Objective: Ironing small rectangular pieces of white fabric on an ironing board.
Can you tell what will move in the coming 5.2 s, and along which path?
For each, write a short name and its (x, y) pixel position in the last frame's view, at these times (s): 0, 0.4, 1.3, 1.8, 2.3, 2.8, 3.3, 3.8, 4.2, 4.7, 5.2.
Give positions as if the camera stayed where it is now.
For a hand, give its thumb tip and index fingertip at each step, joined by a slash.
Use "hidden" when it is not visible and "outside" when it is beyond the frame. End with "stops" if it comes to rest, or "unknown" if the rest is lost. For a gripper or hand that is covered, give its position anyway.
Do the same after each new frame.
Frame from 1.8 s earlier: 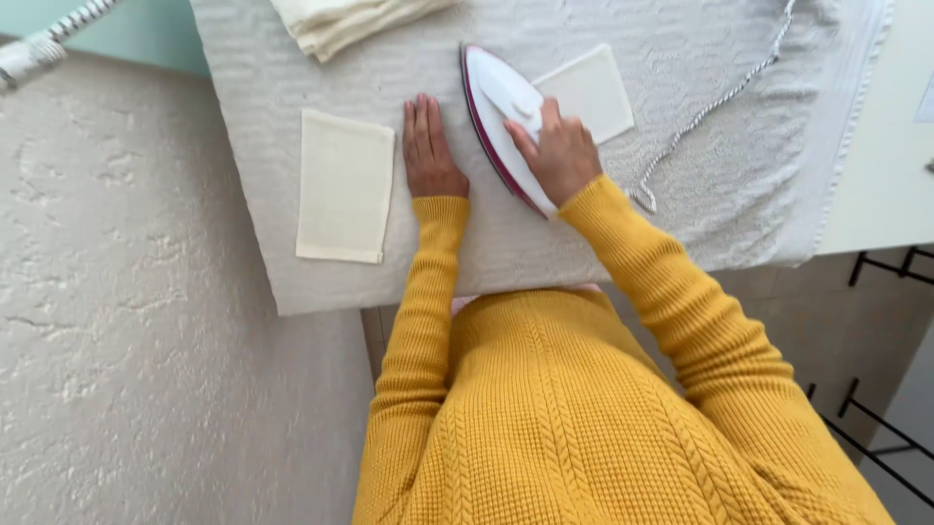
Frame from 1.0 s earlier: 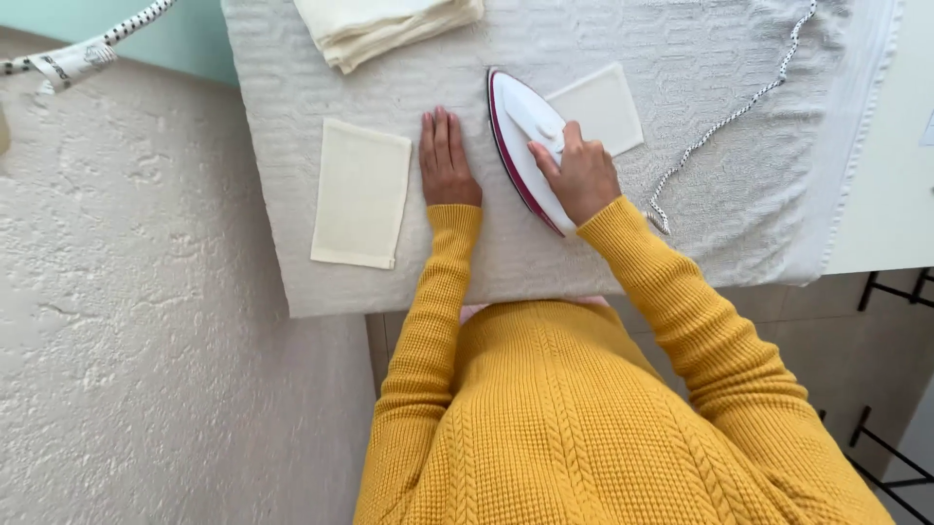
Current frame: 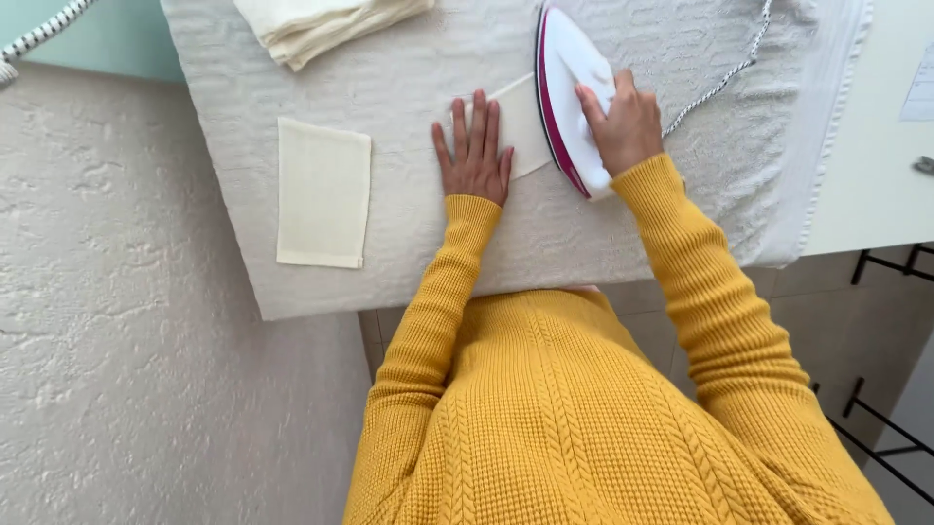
white and magenta iron: (578, 102) (678, 79) (695, 78) (686, 76) (569, 109) (499, 149) (493, 161) (496, 167) (483, 155) (498, 165) (496, 170)
small cream fabric rectangle: (520, 125) (520, 125) (539, 126) (534, 117) stops
left hand: (510, 150)/(489, 105) (483, 129)/(466, 103) (497, 200)/(500, 188) (463, 159)/(441, 144) (453, 146)/(439, 140) (440, 146)/(427, 129) (431, 154)/(416, 128) (429, 149)/(402, 116) stops
right hand: (584, 93)/(608, 95) (673, 58)/(714, 45) (593, 129)/(582, 124) (691, 56)/(695, 84) (562, 105)/(579, 109) (492, 153)/(520, 144) (485, 156)/(513, 139) (489, 160)/(513, 145) stops

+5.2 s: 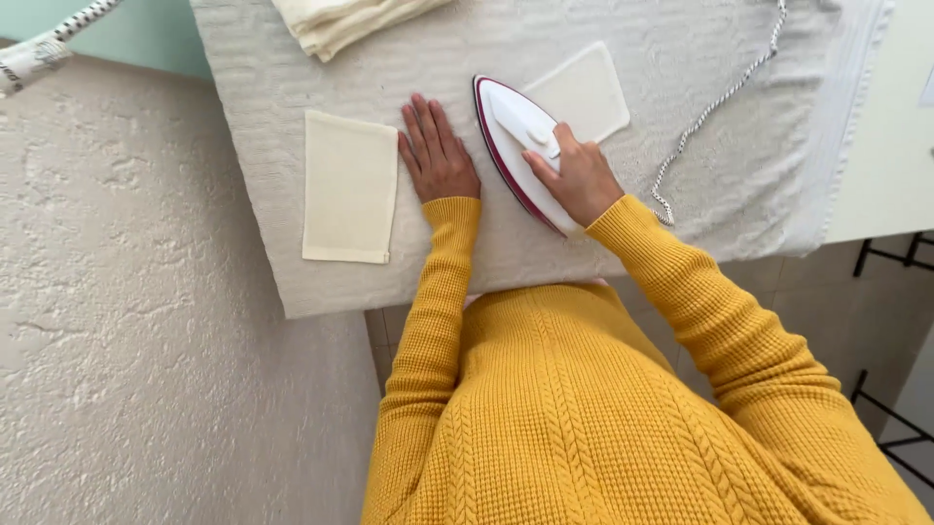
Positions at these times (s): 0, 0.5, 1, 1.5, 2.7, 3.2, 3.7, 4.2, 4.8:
white and magenta iron: (527, 155) (522, 148) (517, 147) (513, 139) (519, 148) (525, 135) (545, 122) (578, 111) (580, 98)
left hand: (452, 131)/(428, 97) (455, 132)/(429, 98) (454, 133)/(429, 99) (453, 134)/(430, 101) (453, 133)/(431, 101) (450, 134)/(430, 100) (504, 140)/(490, 100) (519, 138)/(499, 95) (537, 129)/(519, 83)
right hand: (523, 144)/(547, 129) (522, 148)/(546, 134) (521, 154)/(547, 143) (519, 151)/(543, 138) (520, 144)/(545, 134) (530, 135)/(555, 125) (548, 121)/(576, 111) (577, 94)/(600, 92) (581, 84)/(603, 81)

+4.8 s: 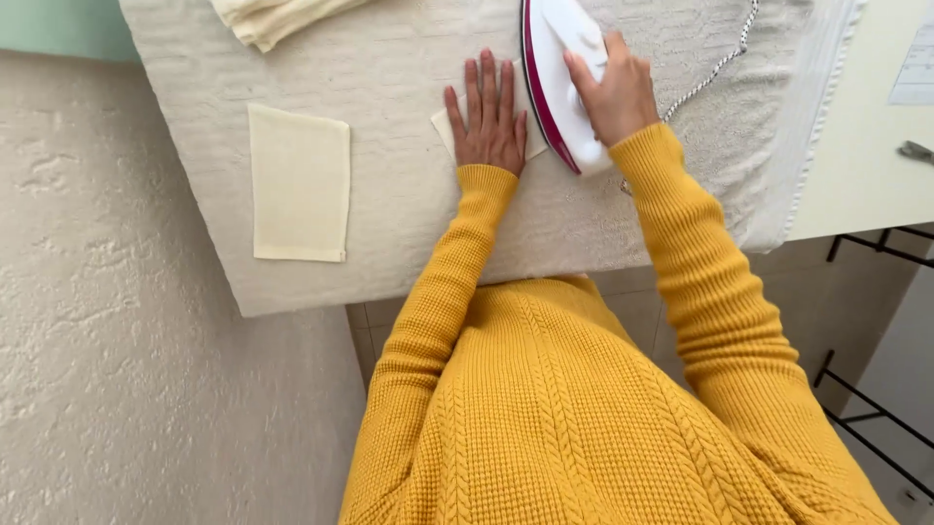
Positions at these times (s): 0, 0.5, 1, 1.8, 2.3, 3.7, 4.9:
white and magenta iron: (568, 76) (594, 87) (590, 80) (531, 93) (493, 110) (516, 120) (610, 118)
left hand: (523, 109)/(505, 58) (527, 115)/(512, 67) (527, 111)/(508, 62) (420, 127)/(400, 91) (422, 130)/(416, 87) (458, 130)/(442, 90) (506, 129)/(474, 87)
right hand: (569, 61)/(592, 59) (590, 56)/(613, 59) (591, 56)/(612, 52) (527, 95)/(554, 84) (497, 114)/(526, 98) (524, 119)/(554, 110) (615, 87)/(642, 79)

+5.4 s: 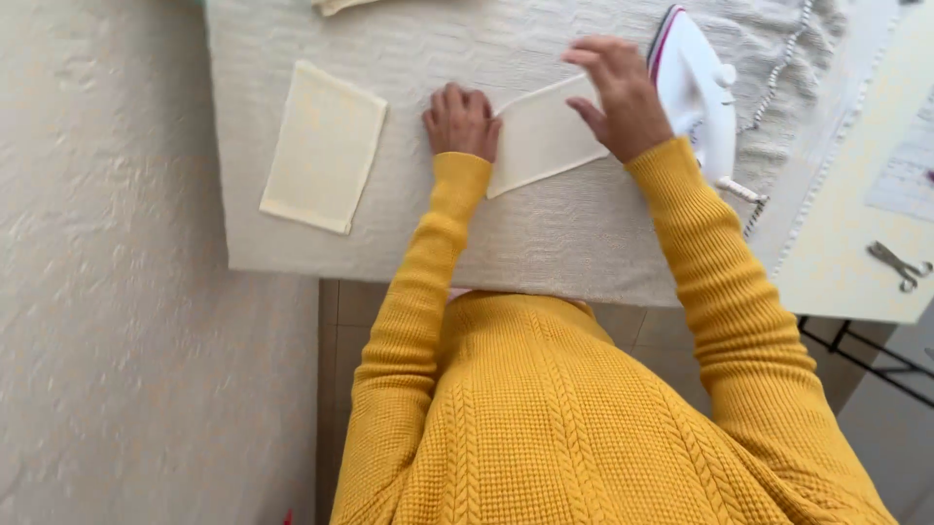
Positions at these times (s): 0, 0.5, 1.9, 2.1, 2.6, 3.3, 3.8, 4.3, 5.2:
white and magenta iron: (696, 99) (696, 99) (696, 99) (696, 99) (696, 99) (696, 99) (696, 99) (654, 124) (560, 125)
small cream fabric rectangle: (546, 134) (391, 141) (282, 146) stops
small cream fabric rectangle: hidden hidden outside outside (477, 94) (490, 154) (494, 160) (542, 101) (542, 101)
left hand: (498, 123)/(483, 108) (327, 169)/(305, 156) (247, 87)/(209, 60) (341, 23)/outside (427, 103)/(437, 93) (444, 192)/(421, 195) (441, 202)/(420, 197) (527, 186)/(542, 141) (462, 157)/(460, 113)
right hand: (570, 101)/(583, 60) (421, 81)/(425, 62) outside outside (528, 120)/(529, 110) (511, 191)/(521, 154) (501, 217)/(529, 163) (654, 111)/(659, 124) (548, 123)/(567, 129)

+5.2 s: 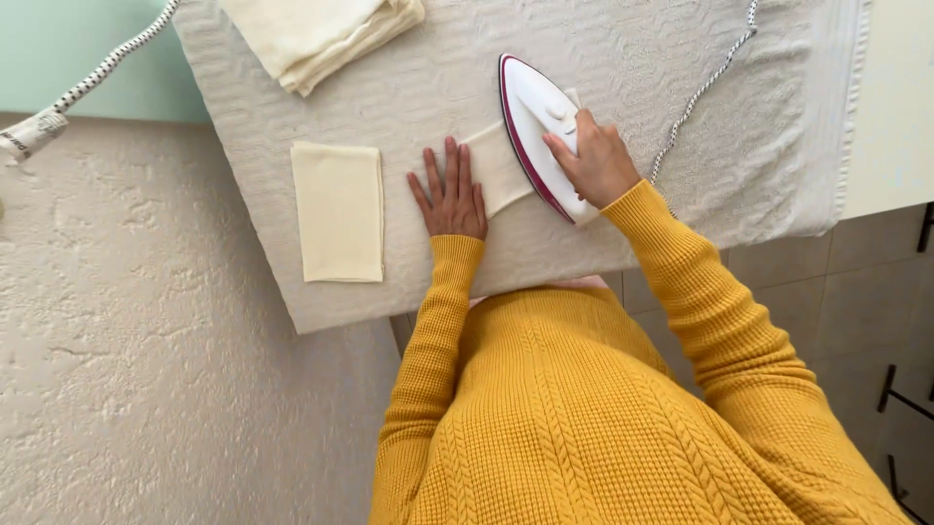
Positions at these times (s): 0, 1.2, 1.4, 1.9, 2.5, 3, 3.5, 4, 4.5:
white and magenta iron: (547, 139) (493, 172) (496, 170) (487, 163) (494, 163) (484, 150) (480, 144) (482, 148) (488, 152)
left hand: (477, 182)/(461, 145) (449, 188)/(436, 153) stops
right hand: (544, 128)/(566, 124) (493, 167)/(520, 156) (494, 168)/(521, 157) (491, 165)/(519, 157) (493, 159)/(522, 146) (490, 153)/(520, 142) stops

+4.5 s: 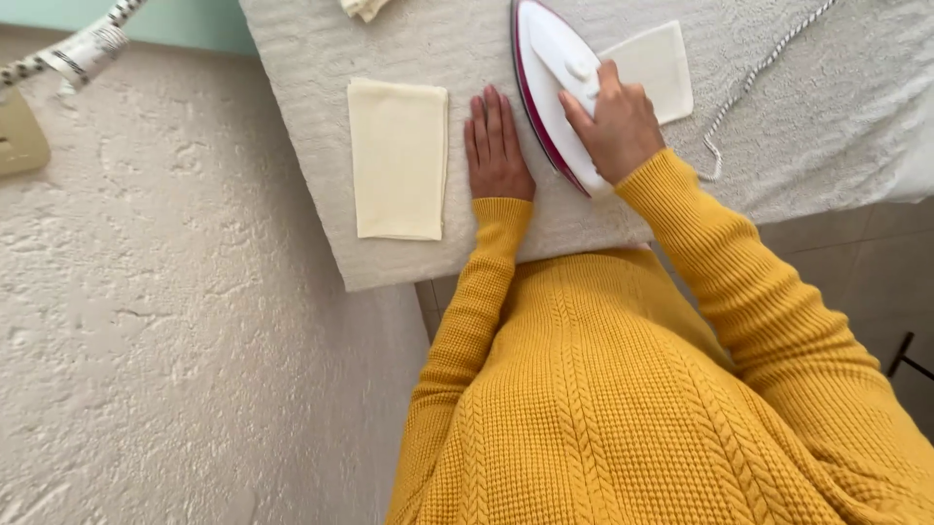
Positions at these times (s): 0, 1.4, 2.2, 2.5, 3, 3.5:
white and magenta iron: (562, 96) (629, 74) (661, 76) (664, 79) (676, 92) outside
left hand: (504, 136)/(496, 93) (580, 108)/(564, 60) (578, 107)/(563, 58) (576, 105)/(560, 56) (576, 106)/(563, 56) (613, 101)/(622, 44)
right hand: (564, 92)/(594, 81) (636, 63)/(662, 61) (666, 55)/(690, 57) (670, 57)/(696, 58) (687, 70)/(711, 64) outside

